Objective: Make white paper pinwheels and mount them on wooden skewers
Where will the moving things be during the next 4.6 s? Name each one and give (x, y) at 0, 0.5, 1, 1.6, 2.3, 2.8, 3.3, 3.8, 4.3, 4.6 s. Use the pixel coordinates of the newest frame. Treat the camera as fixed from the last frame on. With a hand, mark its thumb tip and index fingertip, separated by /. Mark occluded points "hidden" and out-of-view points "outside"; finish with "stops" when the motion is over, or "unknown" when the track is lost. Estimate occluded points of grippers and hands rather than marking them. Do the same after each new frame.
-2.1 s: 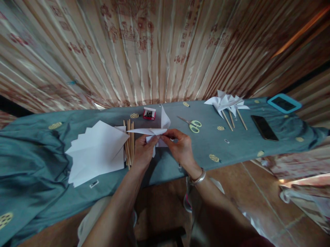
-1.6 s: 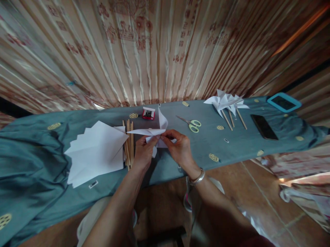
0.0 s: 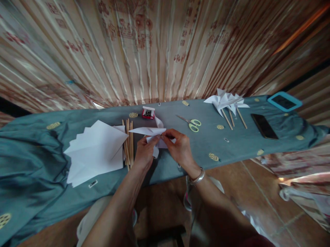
right hand: (163, 136)/(160, 137) (163, 136)/(161, 136) (163, 136)/(161, 137) (163, 137)/(161, 137) (163, 137)/(161, 137) (163, 135)/(162, 137) (162, 136)/(165, 137) (161, 136)/(174, 116) (162, 137)/(170, 119) (162, 138)/(167, 121)

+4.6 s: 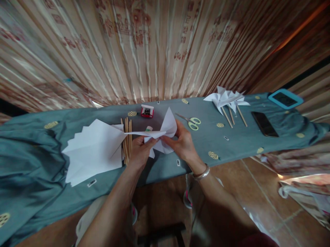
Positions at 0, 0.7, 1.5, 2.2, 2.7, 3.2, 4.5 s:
left hand: (159, 138)/(157, 135) (158, 139)/(158, 137) (158, 140)/(160, 141) (158, 141)/(160, 140) (158, 140)/(159, 139) (158, 140)/(158, 141) (158, 141)/(158, 142)
right hand: (161, 137)/(166, 120) (161, 138)/(165, 125) (164, 139)/(164, 127) (164, 139)/(164, 126) (164, 139)/(163, 127) (164, 140)/(163, 130) (163, 140)/(162, 134)

